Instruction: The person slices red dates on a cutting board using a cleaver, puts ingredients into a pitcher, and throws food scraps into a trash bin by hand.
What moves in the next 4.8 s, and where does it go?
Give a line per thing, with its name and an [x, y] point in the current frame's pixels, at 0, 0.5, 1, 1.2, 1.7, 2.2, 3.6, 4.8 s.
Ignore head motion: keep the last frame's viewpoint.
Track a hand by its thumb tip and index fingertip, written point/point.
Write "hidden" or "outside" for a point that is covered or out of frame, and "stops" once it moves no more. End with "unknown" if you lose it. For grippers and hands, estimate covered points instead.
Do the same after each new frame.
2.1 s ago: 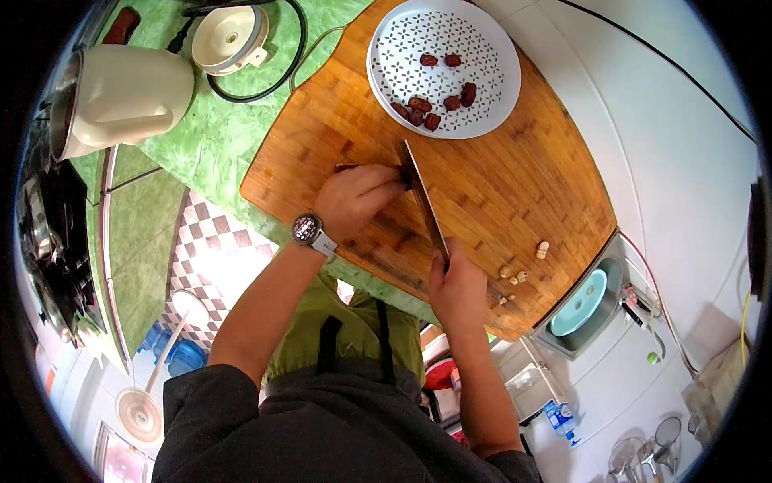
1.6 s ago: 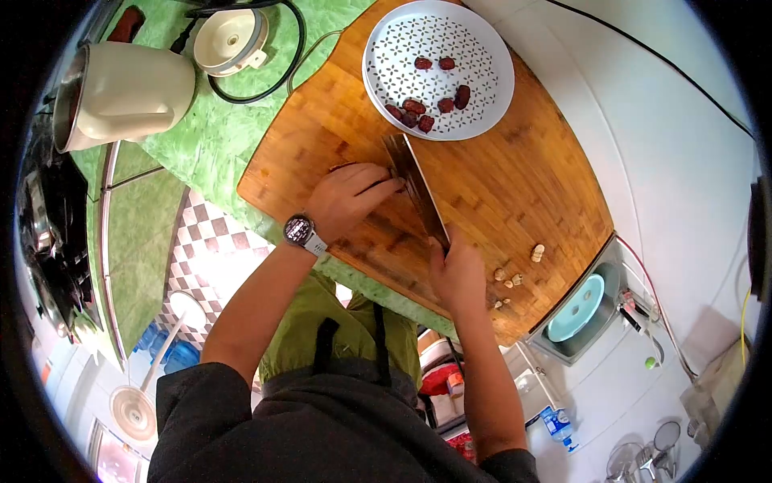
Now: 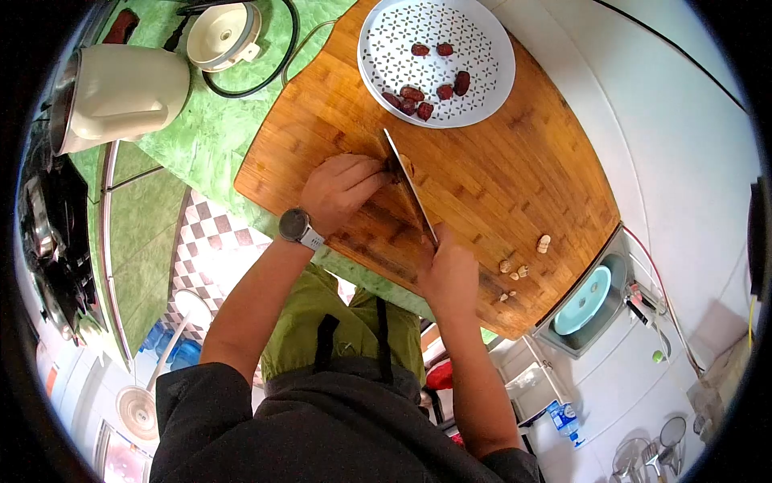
steel cleaver: [413, 193] [412, 194] [413, 187] [411, 186] [410, 190] [403, 193] [389, 202] [402, 205]
red date: [393, 167] [393, 167] [396, 170] [391, 170] [388, 171] [386, 173] [371, 176] [372, 172]
left hand: [370, 190]/[382, 177] [370, 191]/[380, 177] [370, 197]/[389, 178] [362, 196]/[383, 177] [363, 194]/[383, 176] [361, 193]/[377, 178] [342, 203]/[359, 185] [346, 198]/[367, 182]
right hand: [426, 243]/[435, 237] [422, 244]/[431, 239] [424, 237]/[434, 229] [423, 238]/[432, 232] [424, 242]/[429, 240] [416, 249]/[425, 247] [408, 257]/[413, 250] [415, 251]/[423, 258]

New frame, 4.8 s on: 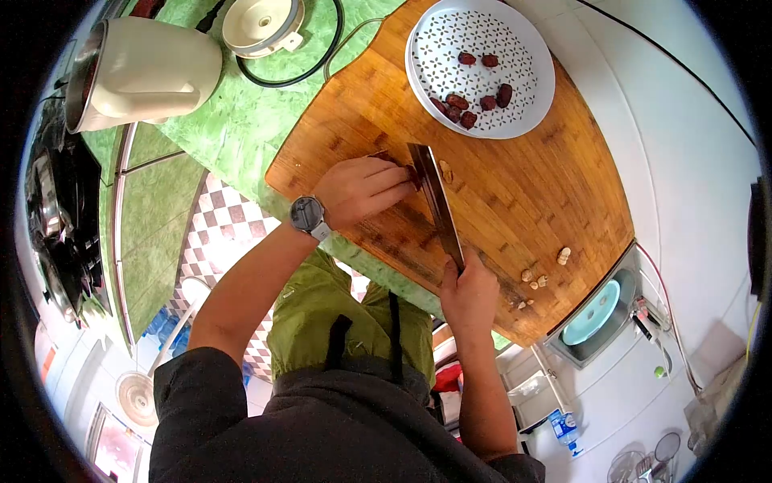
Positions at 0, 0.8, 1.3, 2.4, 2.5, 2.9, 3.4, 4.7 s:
steel cleaver: [439, 210] [441, 209] [440, 206] [469, 214] [476, 221] [484, 238] [514, 251] [37, 245]
red date: [414, 176] [423, 176] [423, 174] [444, 175] [444, 175] [465, 182] [424, 174] hidden
left hand: [386, 200]/[408, 185] [395, 194]/[416, 180] [395, 193]/[414, 180] [407, 190]/[417, 168] [427, 193]/[434, 166] [447, 186]/[460, 173] [435, 183]/[443, 173] unknown
right hand: [449, 257]/[455, 264] [454, 258]/[459, 258] [453, 256]/[459, 259] [472, 266]/[478, 261] [478, 273]/[485, 263] [496, 292]/[507, 277] [524, 310]/[533, 296] unknown

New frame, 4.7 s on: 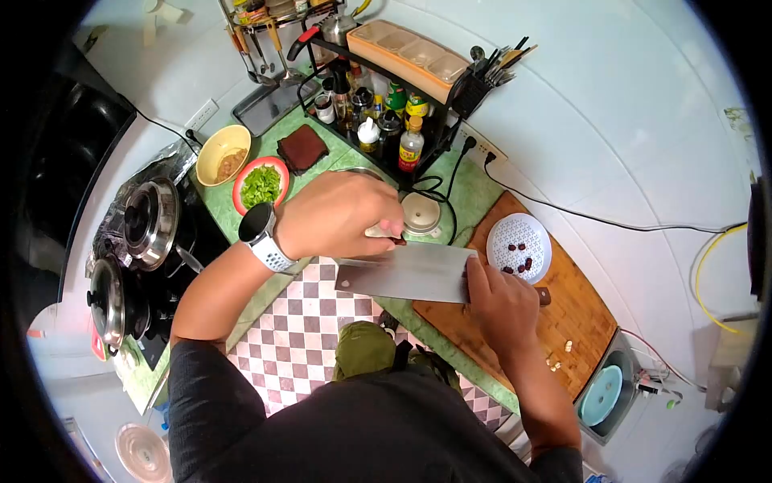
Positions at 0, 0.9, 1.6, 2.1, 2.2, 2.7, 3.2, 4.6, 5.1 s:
steel cleaver: [416, 273] [512, 300] [563, 383] [569, 380] [562, 370] [515, 338] [507, 331] [505, 325] [508, 321]
red date: [528, 263] [528, 263] [528, 263] [544, 287] [523, 311] [500, 314] stops
left hand: [386, 241]/[387, 229] [340, 177]/[354, 175] [531, 261]/[544, 263] [542, 286]/[548, 283] [517, 309]/[527, 306] [491, 317]/[496, 310] [494, 322]/[501, 315] [497, 315]/[497, 311] [498, 315]/[499, 312]
right hand: [478, 281]/[478, 258] [548, 343]/[553, 321] [553, 406]/[557, 403] [560, 402]/[559, 402] [554, 393]/[554, 392] [520, 365]/[521, 366] [515, 355]/[517, 350] [519, 354]/[523, 347] [517, 346]/[520, 345]

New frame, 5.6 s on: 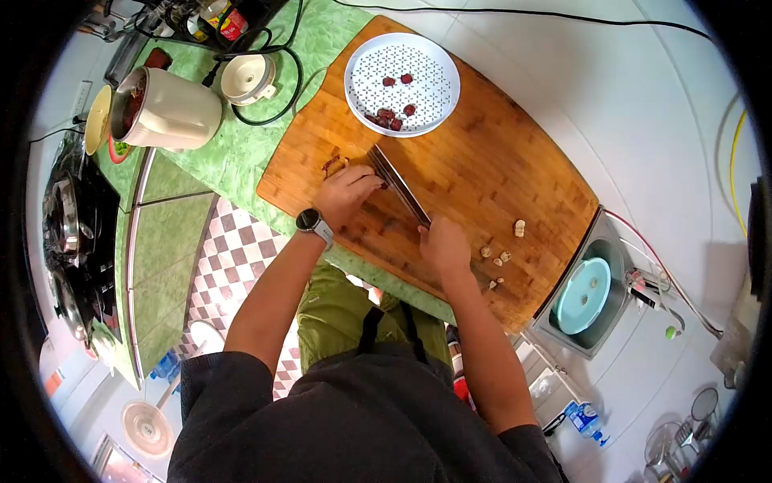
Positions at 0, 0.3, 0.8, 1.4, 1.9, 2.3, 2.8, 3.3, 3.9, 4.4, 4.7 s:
steel cleaver: [402, 190] [403, 193] [399, 198] [399, 191] [400, 204] [401, 207] [418, 202] [433, 205] [415, 209] [415, 203] [418, 202]
left hand: [374, 188]/[378, 179] [367, 192]/[375, 183] [365, 192]/[374, 183] [364, 196]/[369, 188] [368, 193]/[368, 185] [374, 193]/[374, 183] [385, 188]/[385, 178] [391, 184]/[390, 169] [389, 188]/[383, 181] stops
right hand: [422, 229]/[430, 231] [419, 232]/[428, 229] [418, 233]/[427, 232] [419, 229]/[427, 229] [412, 240]/[418, 240] [413, 244]/[418, 243] [422, 239]/[427, 240] [432, 241]/[437, 243] [426, 247]/[429, 242] [423, 241]/[429, 242] [418, 241]/[422, 241]

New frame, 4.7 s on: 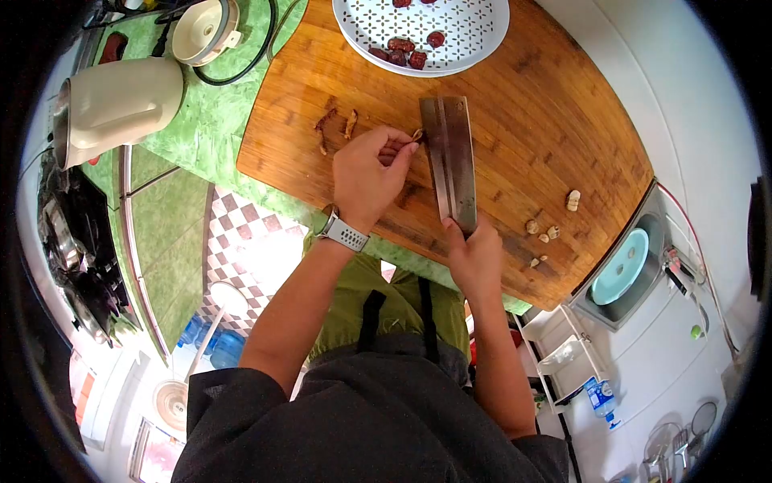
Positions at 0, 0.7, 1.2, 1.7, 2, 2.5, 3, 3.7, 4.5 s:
steel cleaver: [451, 165] [446, 165] [443, 176] [440, 170] [438, 162] [451, 158] [453, 162] [434, 163] [435, 154]

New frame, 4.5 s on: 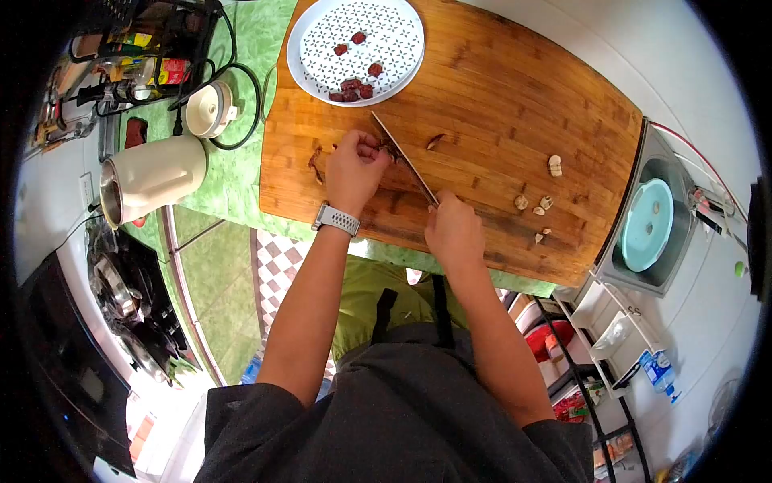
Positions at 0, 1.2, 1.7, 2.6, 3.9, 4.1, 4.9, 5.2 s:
steel cleaver: [407, 162] [411, 163] [411, 177] [405, 165] [466, 182] [470, 187] [522, 217] [522, 214]
red date: [388, 150] [385, 159] [384, 159] [377, 160] [398, 151] [414, 136] [398, 137] [418, 153]
left hand: [385, 151]/[372, 148] [363, 170]/[378, 155] [362, 171]/[377, 156] [359, 176]/[372, 162] [390, 148]/[397, 133] [406, 147]/[408, 134] [393, 138]/[388, 129] [408, 154]/[415, 142]
right hand: [432, 217]/[440, 211] [434, 214]/[443, 210] [432, 221]/[438, 219] [431, 215]/[438, 207] [486, 231]/[489, 212] [504, 235]/[509, 215] [554, 265]/[564, 235] [550, 262]/[560, 235]

